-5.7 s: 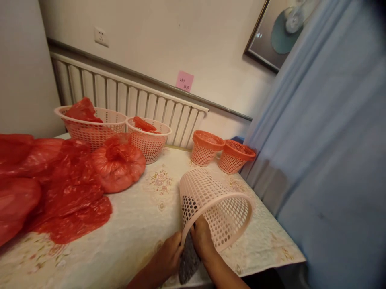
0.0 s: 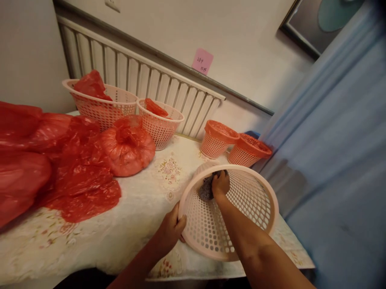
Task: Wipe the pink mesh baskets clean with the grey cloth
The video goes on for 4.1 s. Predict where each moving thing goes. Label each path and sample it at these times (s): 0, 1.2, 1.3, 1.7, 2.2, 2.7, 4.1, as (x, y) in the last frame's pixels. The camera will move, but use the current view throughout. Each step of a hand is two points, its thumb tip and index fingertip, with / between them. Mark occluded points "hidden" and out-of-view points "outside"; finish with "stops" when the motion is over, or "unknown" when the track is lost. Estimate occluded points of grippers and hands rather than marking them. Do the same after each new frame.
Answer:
pink mesh basket: (227, 210) (224, 210) (224, 210) (226, 209) (224, 209) (232, 212) (276, 246)
grey cloth: (209, 187) (211, 184) (211, 184) (205, 187) (198, 203) (245, 248) (216, 243)
left hand: (186, 215)/(190, 206) (184, 217)/(186, 201) (183, 216)/(185, 200) (185, 217)/(187, 202) (184, 217)/(186, 200) (198, 221)/(193, 204) (243, 233)/(230, 209)

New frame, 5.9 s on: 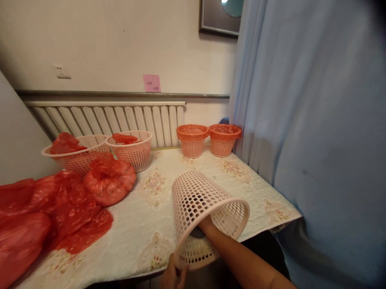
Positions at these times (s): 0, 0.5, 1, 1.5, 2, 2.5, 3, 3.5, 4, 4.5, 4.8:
pink mesh basket: hidden (212, 221) (215, 224) (192, 211) (202, 210) (206, 213) (207, 216) (205, 215) (201, 211) (201, 211) (195, 212)
grey cloth: hidden (204, 223) (207, 221) (182, 227) (197, 231) (214, 237) (235, 243) (213, 195) (209, 197) (241, 213) (235, 232)

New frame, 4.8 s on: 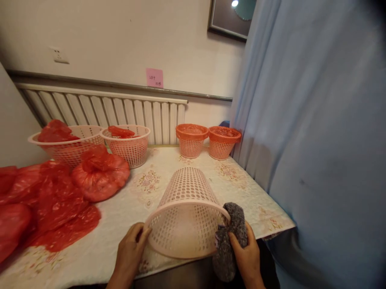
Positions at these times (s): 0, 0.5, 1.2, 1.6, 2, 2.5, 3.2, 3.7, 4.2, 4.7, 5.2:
pink mesh basket: (189, 215) (170, 221) (189, 214) (194, 208) (193, 207) (193, 207) (193, 208) (192, 210) (193, 210) (192, 211) (188, 211)
grey cloth: (229, 239) (212, 255) (230, 230) (216, 211) (186, 207) (223, 205) (188, 213) (228, 207) (190, 214) (225, 204) (222, 209)
left hand: (149, 228)/(147, 231) (189, 231)/(191, 223) (184, 222)/(189, 216) (187, 226)/(192, 226) (185, 226)/(189, 213) (185, 231)/(192, 225) (184, 233)/(190, 222) (186, 243)/(192, 232) (186, 243)/(192, 231) (184, 254)/(190, 246) (184, 223)/(189, 214)
right hand: (232, 232)/(238, 220) (214, 262)/(217, 245) (232, 227)/(237, 213) (217, 207)/(218, 191) (189, 214)/(181, 196) (226, 195)/(220, 185) (192, 221)/(180, 204) (231, 197)/(225, 186) (196, 219)/(185, 204) (226, 193)/(221, 183) (224, 202)/(219, 190)

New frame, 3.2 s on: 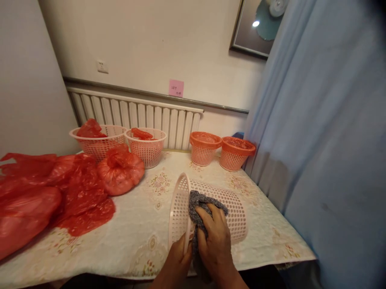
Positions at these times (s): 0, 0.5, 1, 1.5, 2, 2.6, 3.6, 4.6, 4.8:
grey cloth: (203, 218) (241, 220) (205, 220) (238, 217) (234, 222) (208, 219) (202, 221) (237, 216) (236, 222)
left hand: (197, 238)/(203, 229) (198, 249)/(203, 239) (198, 249)/(204, 239) (194, 260)/(200, 253) (198, 228)/(203, 221) (195, 231)/(199, 221) (193, 243)/(199, 230) (196, 228)/(201, 218) (194, 230)/(200, 221)
right hand: (206, 228)/(196, 208) (245, 210)/(239, 198) (210, 227)/(200, 209) (240, 205)/(235, 194) (237, 214)/(233, 201) (213, 210)/(207, 200) (204, 215)/(200, 202) (239, 206)/(237, 197) (238, 215)/(237, 206)

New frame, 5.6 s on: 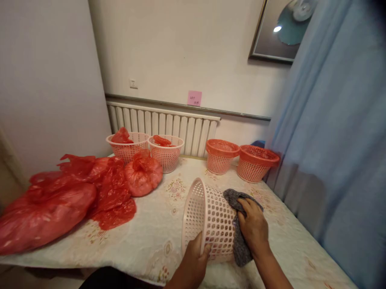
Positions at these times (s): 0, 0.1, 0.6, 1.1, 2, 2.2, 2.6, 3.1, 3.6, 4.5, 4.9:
grey cloth: (240, 223) (252, 226) (221, 236) (248, 216) (212, 225) (228, 217) (261, 238) (217, 225) (251, 229) (252, 232) (252, 232)
left hand: (210, 244)/(214, 234) (210, 244)/(212, 233) (211, 242)/(215, 232) (208, 243)/(211, 235) (207, 227)/(211, 216) (209, 231)/(211, 222) (210, 233)/(210, 227) (210, 238)/(211, 227) (213, 245)/(215, 236) (213, 226)/(214, 223) (213, 228)/(213, 224)
right hand: (242, 211)/(238, 200) (254, 214)/(250, 203) (225, 237)/(220, 220) (250, 204)/(244, 194) (215, 225)/(207, 207) (230, 210)/(223, 197) (266, 229)/(263, 216) (220, 221)/(212, 205) (255, 217)/(249, 205) (254, 221)/(250, 209) (254, 222)/(250, 209)

